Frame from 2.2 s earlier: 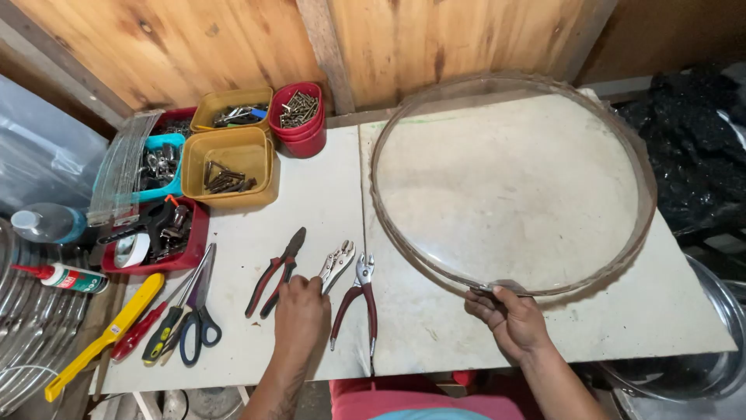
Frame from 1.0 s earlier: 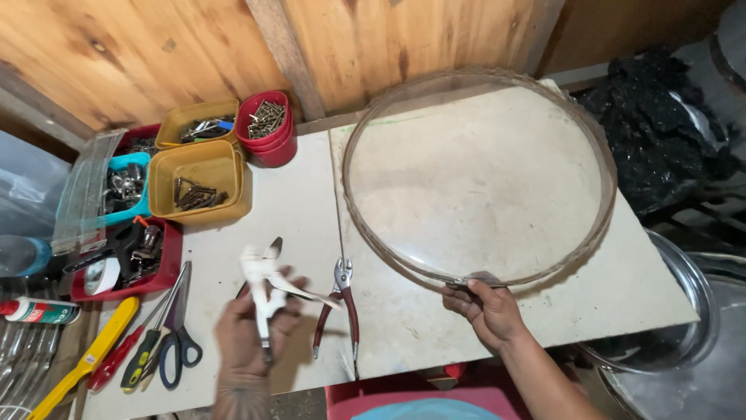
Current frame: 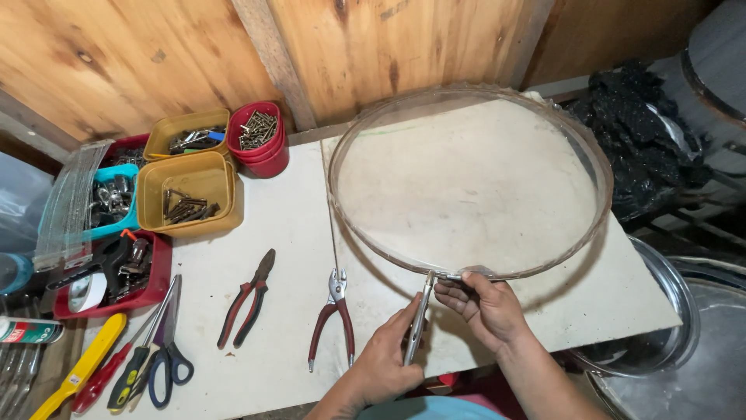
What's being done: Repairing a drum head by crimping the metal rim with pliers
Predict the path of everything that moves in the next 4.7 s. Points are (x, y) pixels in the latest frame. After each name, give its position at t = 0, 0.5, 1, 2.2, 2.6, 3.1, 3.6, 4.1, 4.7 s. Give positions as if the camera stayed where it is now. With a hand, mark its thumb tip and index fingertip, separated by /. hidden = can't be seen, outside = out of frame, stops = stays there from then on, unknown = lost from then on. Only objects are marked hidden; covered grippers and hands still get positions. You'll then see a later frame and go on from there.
silver locking pliers: (418, 320) (418, 317) (416, 313) (397, 306) (398, 293) (398, 296) (401, 300) stops
red-handled slip-joint pliers: (335, 312) (335, 312) (335, 312) (337, 310) (373, 302) (408, 303) stops
left hand: (418, 369)/(421, 291) (412, 361)/(439, 297) (416, 348)/(422, 300) (349, 347)/(334, 313) (383, 354)/(384, 353) (360, 327)/(373, 326) (365, 331)/(374, 329) (368, 328)/(380, 334) (366, 332)/(375, 338)
right hand: (463, 275)/(461, 277) (461, 277)/(460, 280) (449, 333)/(457, 329) (354, 360)/(359, 366) (353, 353)/(352, 357) (350, 347)/(348, 355) (363, 310)/(364, 315) (387, 314)/(392, 320) (367, 360)/(362, 363)

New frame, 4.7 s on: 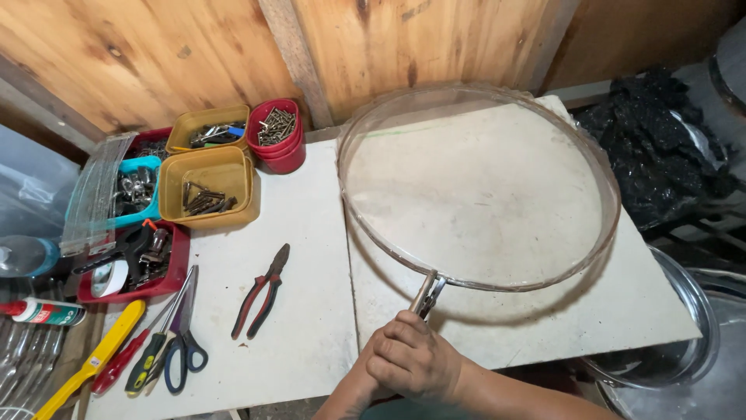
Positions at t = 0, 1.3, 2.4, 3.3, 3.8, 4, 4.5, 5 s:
clear drum head with metal rim: (478, 187) (474, 199) (471, 193) (478, 190) (477, 189) (479, 187) (485, 186) (494, 183)
silver locking pliers: (417, 303) (412, 321) (415, 315) (423, 311) (419, 324) (424, 321) (413, 320) (426, 317)
red-handled slip-joint pliers: (428, 307) (423, 324) (426, 320) (326, 305) stops
left hand: (381, 332)/(389, 338) (382, 354)/(391, 351) (383, 342)/(393, 348) (362, 324)/(358, 315) (418, 333)/(426, 341) (423, 334)/(430, 341) (410, 369)/(426, 334) (421, 362)/(439, 329)
right hand: (381, 359)/(376, 362) (371, 382)/(366, 384) (370, 374)/(371, 380) (387, 361)/(390, 365) (455, 341)/(454, 334) (467, 287)/(447, 298) (463, 280)/(442, 291) (463, 277)/(458, 278)

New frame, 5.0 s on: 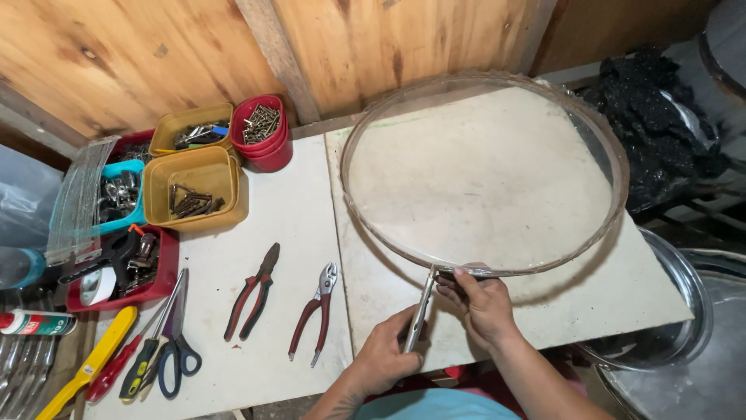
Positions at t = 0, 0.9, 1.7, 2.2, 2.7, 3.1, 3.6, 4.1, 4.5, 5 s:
left hand: (415, 358)/(433, 323) (426, 353)/(424, 343) (432, 346)/(433, 341) (426, 348)/(435, 340) (428, 345)/(432, 338) stops

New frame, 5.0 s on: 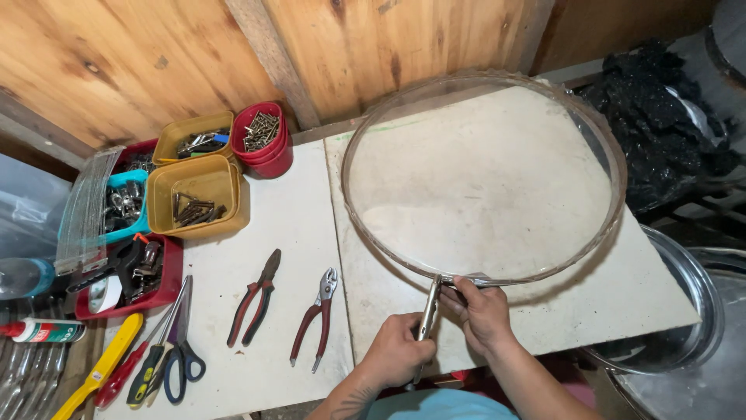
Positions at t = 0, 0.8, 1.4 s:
silver locking pliers: (428, 315) (424, 316) (414, 305)
left hand: (426, 346)/(433, 341) (435, 332)/(435, 331) (392, 300)/(399, 302)
right hand: (455, 277)/(453, 281) (420, 385)/(425, 353) (390, 373)/(387, 363)

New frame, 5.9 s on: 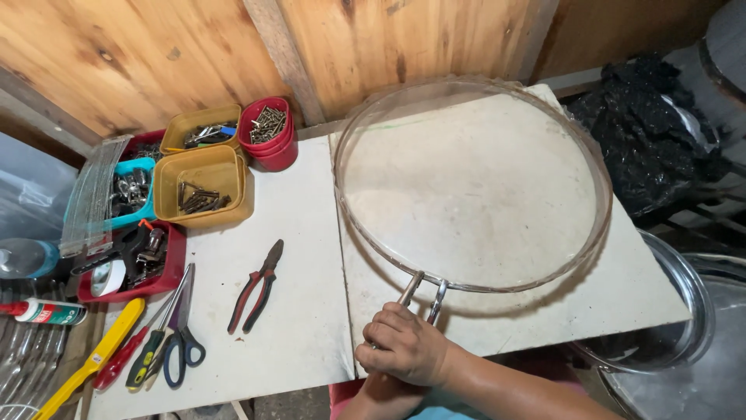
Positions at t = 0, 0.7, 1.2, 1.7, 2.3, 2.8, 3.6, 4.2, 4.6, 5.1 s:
silver locking pliers: (403, 300) (403, 296) (406, 291) (380, 314) (362, 297) (362, 303) stops
red-handled slip-joint pliers: hidden hidden (375, 356) (307, 298) (304, 298) (387, 311) (419, 313) (423, 334) (401, 306) (293, 296)
right hand: (367, 342)/(364, 349) (366, 339)/(364, 346) (362, 348)/(364, 330) (350, 362)/(347, 365) (368, 343)/(350, 334) (398, 265)/(390, 283) (430, 271)/(421, 298) (424, 291)/(427, 315) (402, 304)/(405, 297) (512, 302)/(502, 307)

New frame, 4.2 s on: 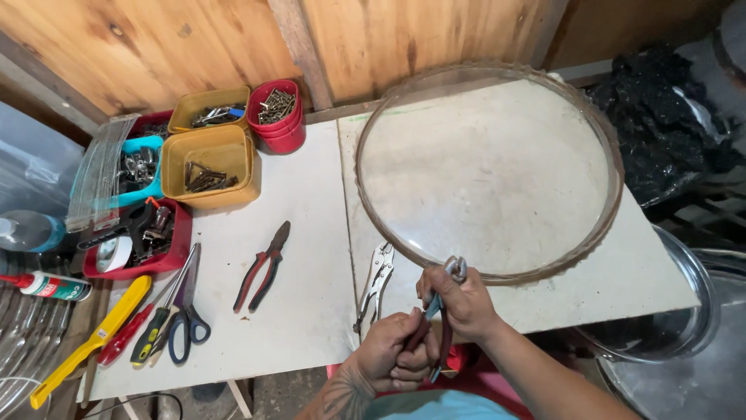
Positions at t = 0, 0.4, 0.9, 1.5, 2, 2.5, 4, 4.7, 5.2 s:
clear drum head with metal rim: (488, 171) (488, 171) (488, 171) (486, 171) (488, 176) (491, 174) (485, 169) (483, 161) (469, 165)
silver locking pliers: (375, 282) (375, 282) (375, 282) (375, 282) (375, 282) (381, 271) (312, 283) (283, 251) (380, 297)
red-handled slip-joint pliers: (434, 308) (410, 284) (300, 275) (295, 262) stops
left hand: (419, 306)/(436, 353) (400, 291)/(403, 296) (290, 274)/(285, 295) (379, 289)/(365, 272) (423, 270)/(424, 280) (398, 293)/(393, 277) (319, 310)/(320, 313) (315, 294)/(320, 250) (392, 363)/(409, 314)
right hand: (435, 268)/(437, 293) (411, 283)/(413, 278) (519, 287)/(508, 292) (490, 274)/(485, 280) (485, 281)/(481, 286) (492, 284)/(481, 289) (490, 273)/(481, 278) (495, 260)/(487, 254) (458, 259)/(460, 268)

